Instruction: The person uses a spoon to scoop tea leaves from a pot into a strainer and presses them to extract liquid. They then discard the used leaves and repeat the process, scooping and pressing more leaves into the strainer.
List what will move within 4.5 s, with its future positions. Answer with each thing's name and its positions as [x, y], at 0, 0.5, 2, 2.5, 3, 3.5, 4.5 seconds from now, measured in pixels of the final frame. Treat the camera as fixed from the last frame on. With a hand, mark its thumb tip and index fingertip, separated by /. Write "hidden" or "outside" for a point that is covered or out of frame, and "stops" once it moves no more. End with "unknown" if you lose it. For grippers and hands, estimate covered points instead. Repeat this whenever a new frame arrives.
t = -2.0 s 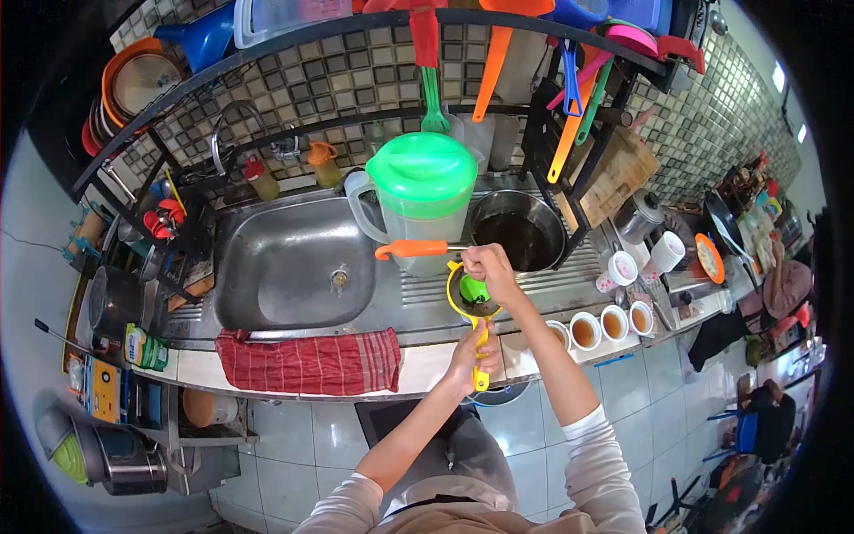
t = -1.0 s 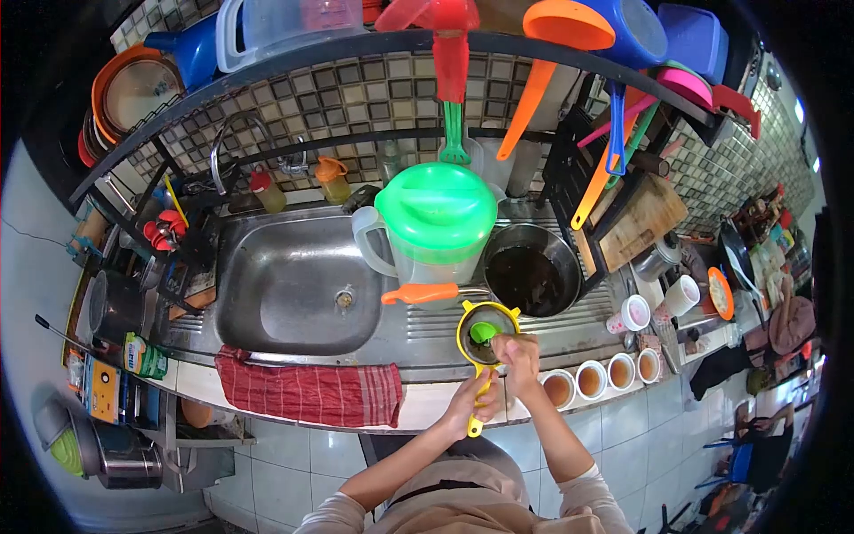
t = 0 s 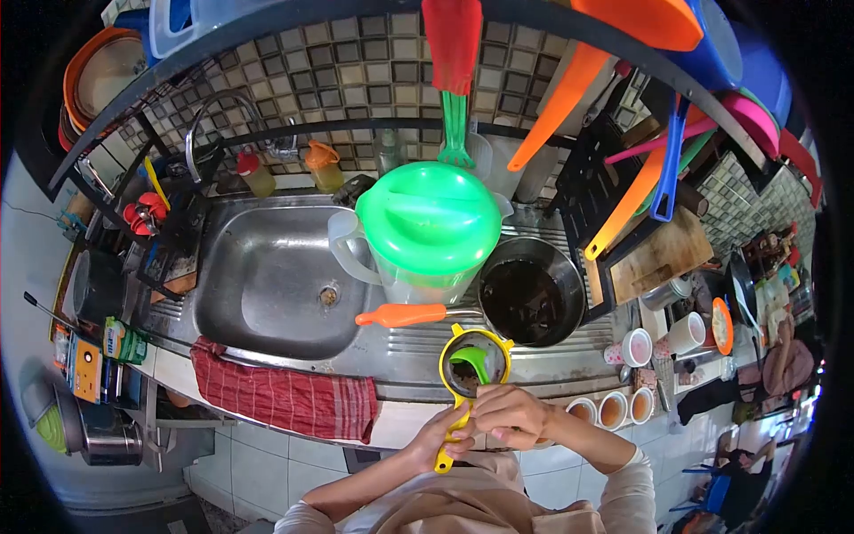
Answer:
right hand: [497, 432]/[485, 429] [502, 440]/[483, 438] [493, 368]/[498, 374] [496, 391]/[503, 386] [515, 350]/[516, 367] [524, 388]/[524, 391] [510, 373]/[515, 380]

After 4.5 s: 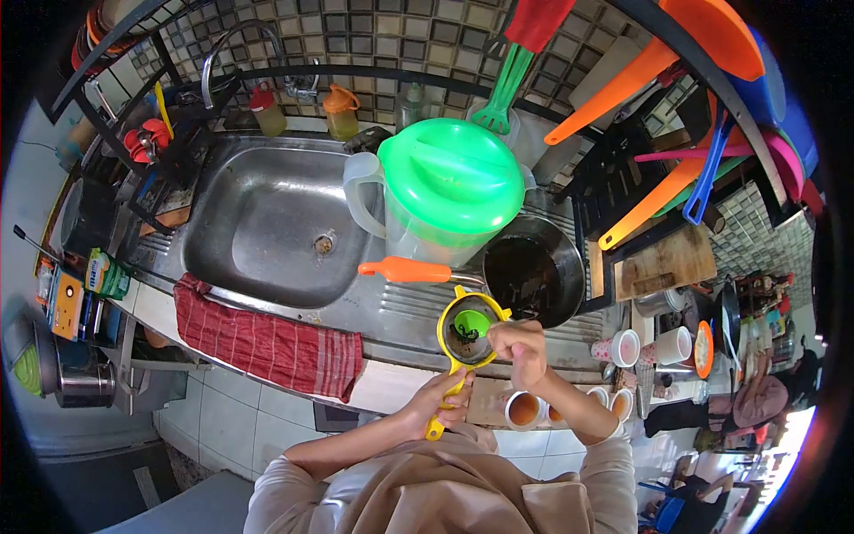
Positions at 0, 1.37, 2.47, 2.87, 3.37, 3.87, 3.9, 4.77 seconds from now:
right hand: [516, 347]/[515, 355] [500, 410]/[486, 401] [492, 413]/[486, 408] [492, 417]/[471, 410] [493, 419]/[474, 412] [501, 411]/[488, 404] [501, 409]/[488, 402] [497, 406]/[482, 401]

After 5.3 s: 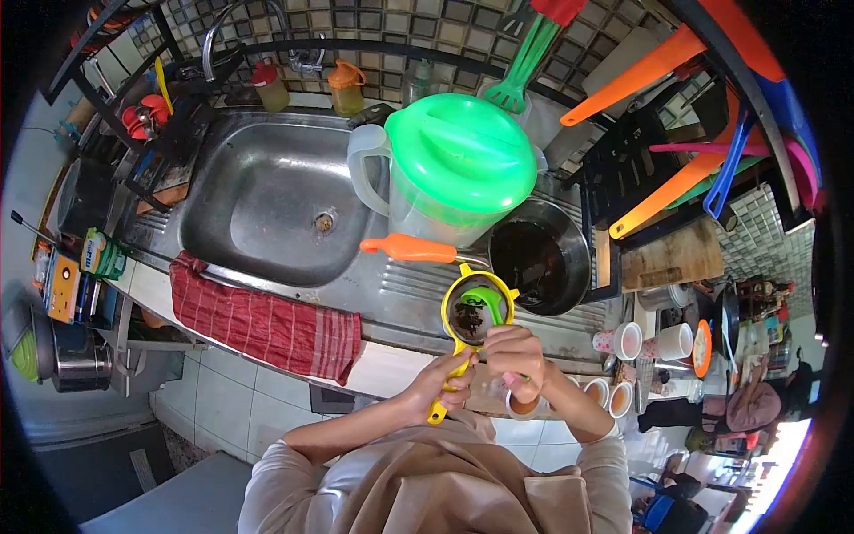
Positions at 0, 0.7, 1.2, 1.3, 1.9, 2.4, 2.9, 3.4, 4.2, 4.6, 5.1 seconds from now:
small green plastic ladle: [492, 307] [488, 311] [485, 322] [485, 322] [479, 318] [479, 316] [495, 312] stops
right hand: [502, 379]/[500, 371] [537, 351]/[536, 348] [523, 365]/[522, 366] [522, 358]/[521, 362] [520, 345]/[520, 340] [518, 317]/[516, 325] [520, 290]/[510, 293] [536, 312]/[525, 321] [526, 347]/[523, 347] [519, 374]/[517, 375] [524, 351]/[521, 357]

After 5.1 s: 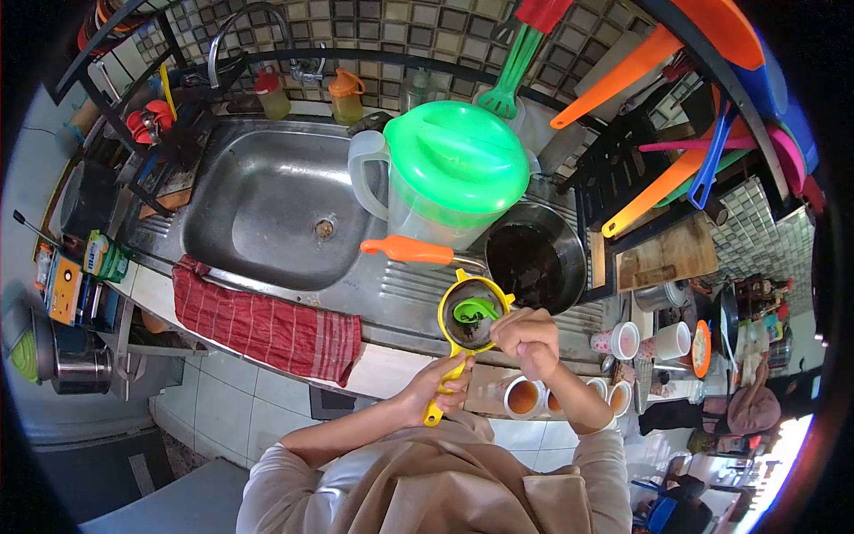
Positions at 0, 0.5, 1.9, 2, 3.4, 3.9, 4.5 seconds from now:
small green plastic ladle: [484, 310] [482, 304] [496, 310] [506, 315] [509, 348] [511, 352] [513, 354]
right hand: [519, 346]/[517, 352] [518, 329]/[515, 337] [522, 371]/[519, 371] [522, 372]/[518, 370] [510, 388]/[513, 364] [517, 398]/[516, 372] [526, 400]/[518, 374]

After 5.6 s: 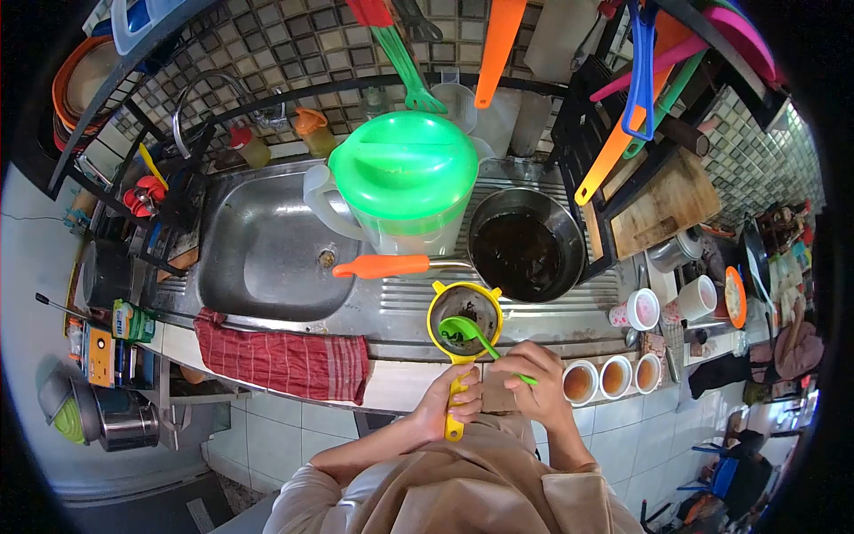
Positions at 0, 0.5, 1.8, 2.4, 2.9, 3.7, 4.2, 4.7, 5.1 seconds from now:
small green plastic ladle: [484, 343] [489, 338] [484, 343] [491, 341] [485, 335] [555, 300] [545, 290] [537, 289] [536, 290]
right hand: [496, 385]/[498, 367] [498, 383]/[499, 362] [495, 390]/[495, 366] [498, 390]/[500, 365] [494, 388]/[494, 363] [609, 319]/[596, 312] [560, 306]/[560, 301] stops

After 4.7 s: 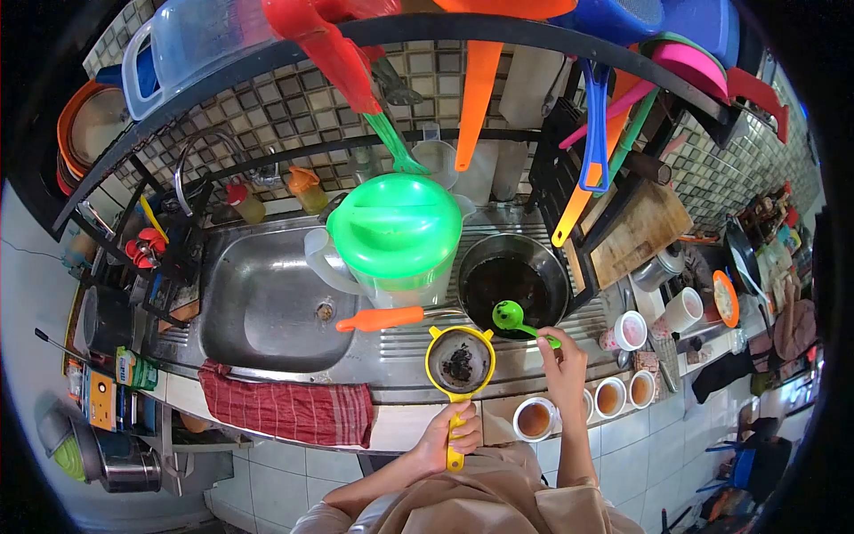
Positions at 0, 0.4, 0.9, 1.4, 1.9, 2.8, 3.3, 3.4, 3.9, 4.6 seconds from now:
small green plastic ladle: [524, 327] [524, 328] [525, 328] [524, 328] [524, 328] [527, 322] [500, 357] [499, 357] [494, 362] [484, 358]
right hand: [541, 341]/[544, 335] [541, 341]/[544, 334] [542, 341]/[546, 334] [544, 340]/[545, 334] [548, 339]/[549, 332] [568, 337]/[565, 327] [542, 363]/[539, 355] [537, 365]/[534, 356] [529, 370]/[525, 361] [519, 383]/[510, 372]

